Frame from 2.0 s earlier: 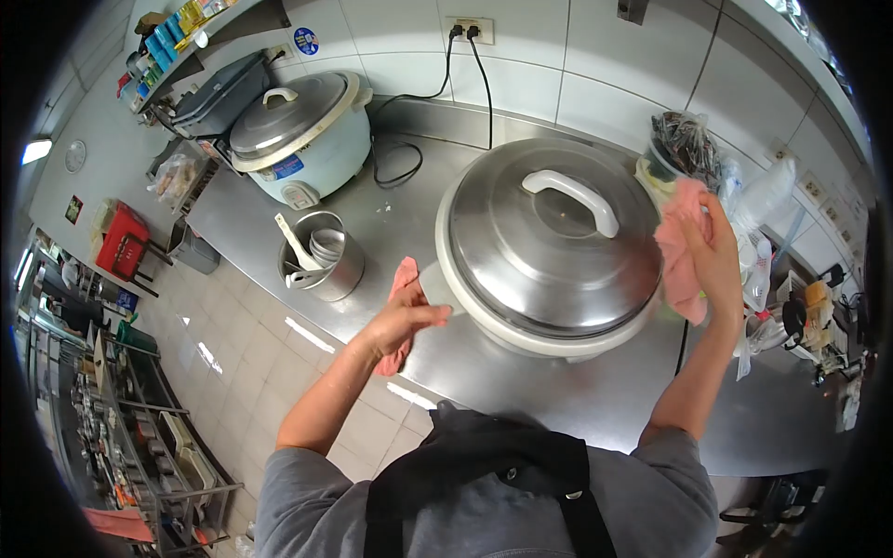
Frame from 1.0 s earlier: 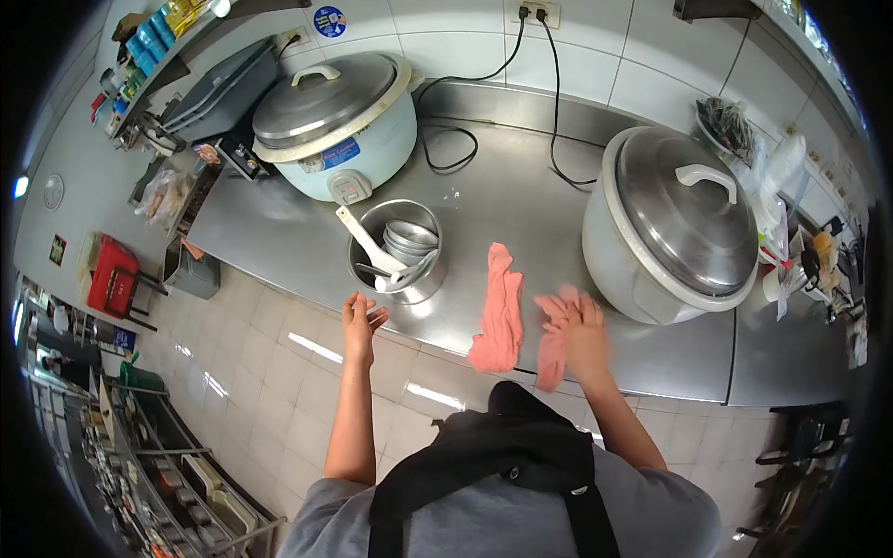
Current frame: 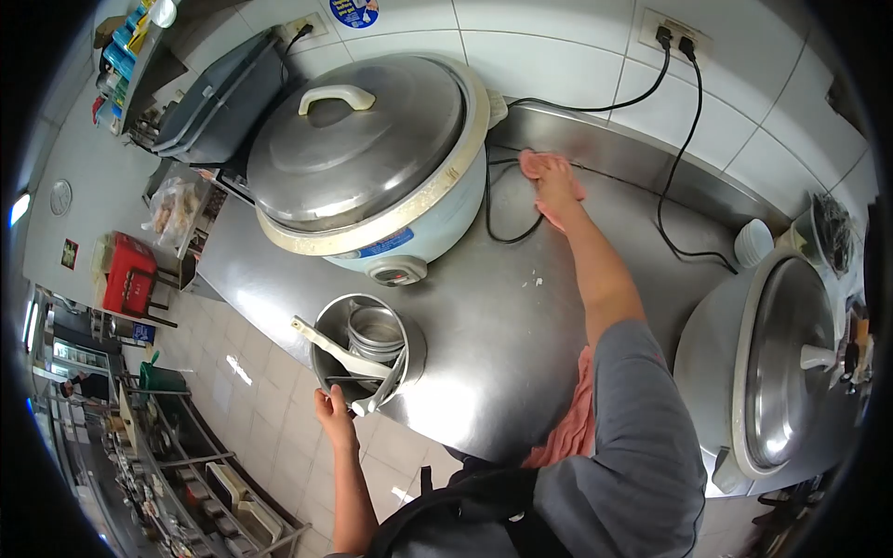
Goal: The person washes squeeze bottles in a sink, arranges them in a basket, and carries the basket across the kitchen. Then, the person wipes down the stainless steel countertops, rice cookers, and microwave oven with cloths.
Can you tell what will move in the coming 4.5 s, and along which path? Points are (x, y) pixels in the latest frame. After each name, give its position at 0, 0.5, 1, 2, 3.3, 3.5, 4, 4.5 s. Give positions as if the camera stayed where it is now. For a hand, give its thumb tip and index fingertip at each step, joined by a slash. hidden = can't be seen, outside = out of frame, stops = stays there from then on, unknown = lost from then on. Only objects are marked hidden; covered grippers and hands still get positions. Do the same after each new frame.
pink cloth: (547, 179) (523, 185) (534, 228) (601, 296) (487, 393) (506, 328) (386, 391) (519, 204)
steel pot holding bowls and utensils: (367, 349) (368, 349) (369, 346) (320, 455) (251, 423) (249, 427) (254, 370) (280, 313)
left hand: (334, 385)/(336, 394) (338, 381)/(343, 381) (358, 391)/(378, 388) (327, 490)/(333, 481) (263, 461)/(271, 450) (260, 464)/(268, 449) (261, 411)/(273, 398) (277, 343)/(289, 335)
right hand: (540, 180)/(534, 164) (510, 190)/(500, 174) (523, 224)/(510, 208) (588, 298)/(581, 279) (479, 408)/(472, 380) (457, 321)/(459, 302) (394, 388)/(386, 369) (490, 202)/(499, 182)

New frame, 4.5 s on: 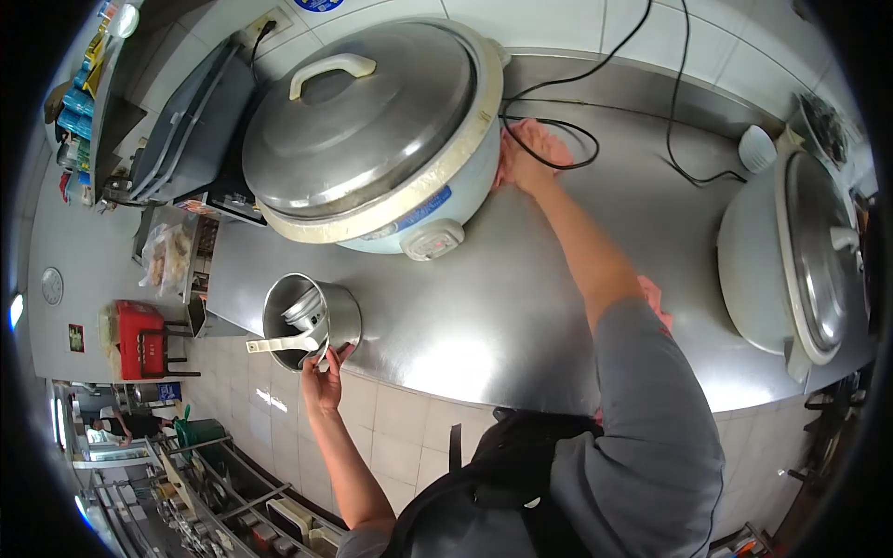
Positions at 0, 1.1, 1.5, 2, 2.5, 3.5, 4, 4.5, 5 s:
pink cloth: (533, 149) (653, 479) (700, 384) (804, 324) (641, 347) (596, 157) (458, 316) (582, 401) (479, 281)
pink cloth: (654, 303) (654, 303) (602, 314) (492, 263) (466, 312) (442, 357) (375, 362) (369, 328) (356, 337)
left hand: (317, 355)/(328, 343) (581, 422)/(596, 402) (599, 388)/(612, 367) (510, 325)/(511, 304) (464, 360)/(468, 351) (441, 391)/(449, 380) (365, 400)/(364, 388) (358, 364)/(364, 351) (263, 321)/(250, 296)
right hand: (504, 153)/(508, 131) (668, 476)/(668, 466) (669, 369)/(684, 354) (777, 350)/(787, 320) (616, 349)/(637, 332) (579, 164)/(581, 146) (433, 332)/(443, 310) (574, 418)/(574, 396) (490, 255)/(488, 236)

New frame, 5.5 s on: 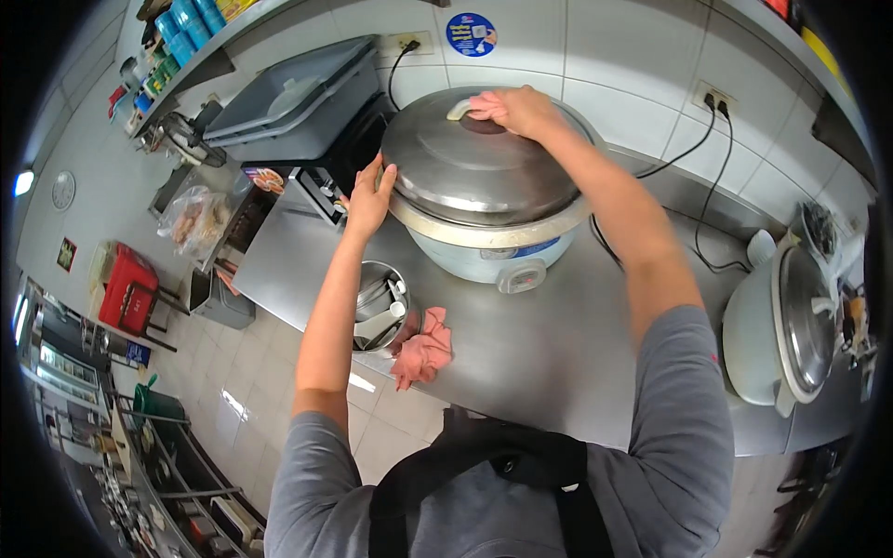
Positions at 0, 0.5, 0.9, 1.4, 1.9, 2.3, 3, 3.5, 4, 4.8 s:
pink cloth: (487, 106) (485, 107) (648, 144) (613, 163) (661, 296) (677, 426) (579, 423) (550, 277) (485, 176) (480, 285)
steel pot holding bowls and utensils: (377, 307) (377, 307) (377, 307) (377, 307) (377, 307) (377, 307) (377, 307) (371, 308) (323, 294) (285, 278)
pale blue rice cooker with steel lid: (488, 184) (490, 183) (488, 180) (487, 182) (582, 257) (660, 292) (672, 286) stops
left hand: (394, 169)/(379, 158) (390, 168)/(384, 161) (372, 173)/(381, 168) (372, 180)/(378, 174) (450, 246)/(455, 238) (545, 300)/(545, 287) (421, 375)/(407, 349) (338, 334)/(327, 324) (294, 317)/(283, 310) (252, 291)/(250, 287)
right hand: (494, 112)/(496, 97) (497, 115)/(504, 101) (643, 119)/(647, 117) (605, 134)/(600, 156) (702, 282)/(688, 283) (697, 404)/(695, 399) (572, 408)/(601, 397) (534, 249)/(554, 242) (500, 167)/(491, 154) (462, 299)/(464, 281)

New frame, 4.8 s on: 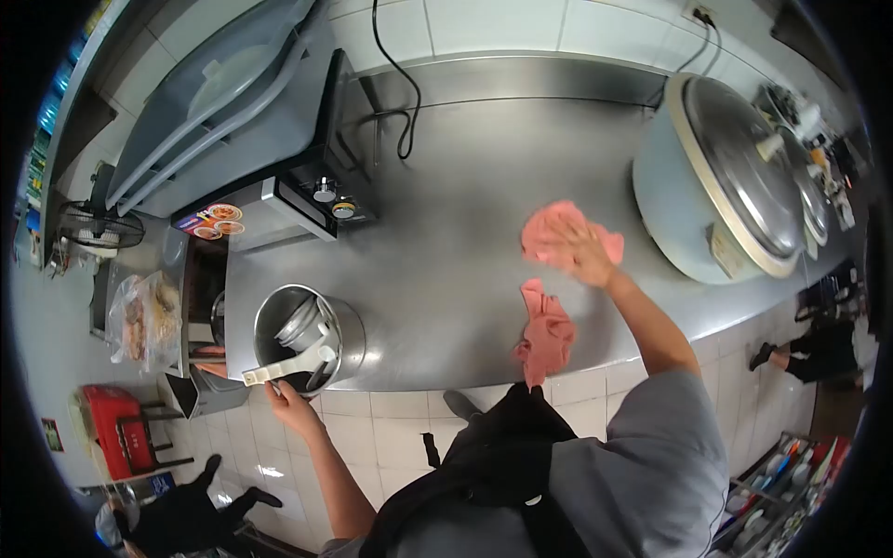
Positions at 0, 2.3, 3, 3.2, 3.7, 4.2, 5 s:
pink cloth: (567, 236) (601, 203) (564, 303) (558, 210) (393, 306) (635, 326) (698, 327)
pink cloth: (544, 333) (405, 326) (393, 359) (372, 387) (269, 411) (269, 399) (268, 384)
left hand: (278, 381)/(268, 375) (431, 340)/(418, 317) (411, 377)/(400, 361) (403, 401)/(381, 386) (264, 401)/(256, 400) (249, 335)/(256, 320) (254, 375)/(259, 365)
right hand: (554, 258)/(544, 239) (600, 204)/(596, 204) (584, 265)/(595, 240) (558, 177)/(567, 165) (375, 311)/(376, 270) (639, 310)/(660, 301) (719, 316)/(727, 310)

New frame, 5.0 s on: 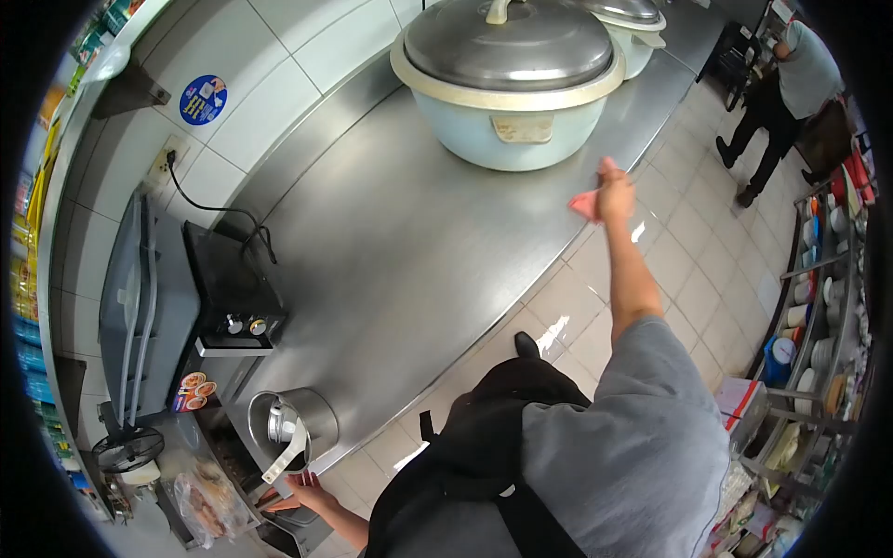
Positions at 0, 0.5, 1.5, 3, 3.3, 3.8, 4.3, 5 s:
pink cloth: (592, 198) (497, 252) (359, 407) (265, 383) (235, 408) (232, 299) (232, 314) hidden
pink cloth: (304, 481) (316, 467) (277, 457) stops
black microwave oven topped with grey tubs: (207, 310) (207, 310) (207, 310) (207, 310) (214, 334) (211, 338) (215, 344) (247, 327)
black power cord with plug: (172, 160) (172, 160) (172, 160) (289, 319) (233, 418) (363, 278) stops
left hand: (283, 478)/(285, 470) (296, 461)/(286, 465) (260, 489)/(257, 482) (161, 411)/(164, 404) (162, 405)/(166, 394) (166, 401)/(170, 390) (176, 419)/(177, 409) (187, 417)/(190, 406)
right hand: (602, 173)/(607, 162) (493, 235)/(484, 230) (363, 424)/(337, 392) (262, 374)/(259, 369) (230, 407)/(224, 397) (222, 278)/(229, 278) (225, 297)/(232, 297) (211, 191)/(212, 205)

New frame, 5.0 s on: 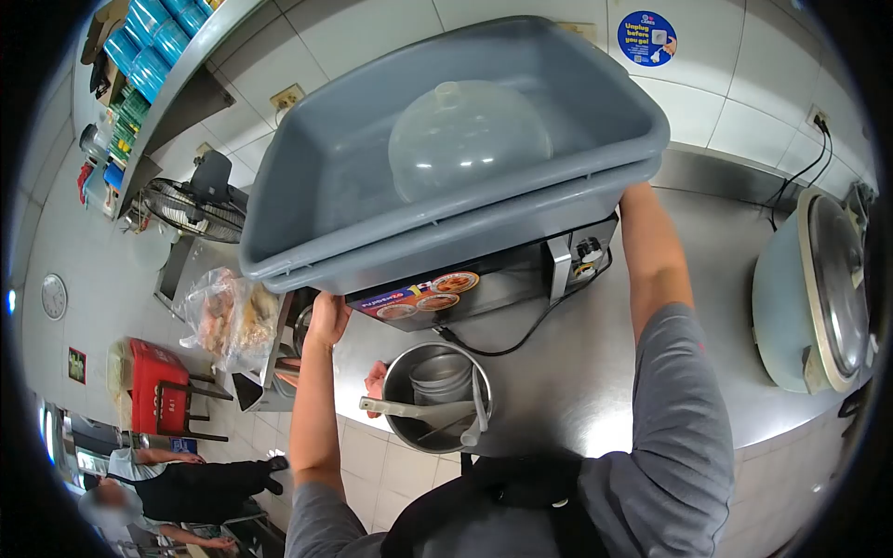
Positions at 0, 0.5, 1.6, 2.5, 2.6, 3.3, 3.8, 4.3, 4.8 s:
pink cloth: hidden hidden (740, 338) (475, 280) (424, 307) (482, 186) (336, 243) (321, 390) (431, 370)
pink cloth: (375, 384) (375, 384) hidden (378, 392) (358, 390) (353, 414) (287, 399) (254, 362) (252, 286)
steel pot holding bowls and utensils: (437, 396) (437, 396) (437, 396) (437, 396) (437, 396) (396, 381) (287, 339) (268, 305) (282, 264)
black microwave oven topped with grey tubs: (474, 254) (502, 262) (680, 225) stops
left hand: (327, 276)/(340, 268) (353, 282)/(362, 278) (533, 242)/(539, 222) (381, 404)/(380, 389) (361, 392)/(360, 379) (354, 388)/(359, 384) (271, 377)/(275, 379) (240, 341)/(245, 348) (234, 251)/(264, 296)
right hand: (599, 124)/(585, 134) (639, 135)/(628, 142) (754, 313)/(757, 314) (464, 293)/(460, 271) (428, 310)/(413, 294) (474, 186)/(484, 181) (345, 235)/(342, 232) (326, 379)/(325, 375) (426, 387)/(423, 374)

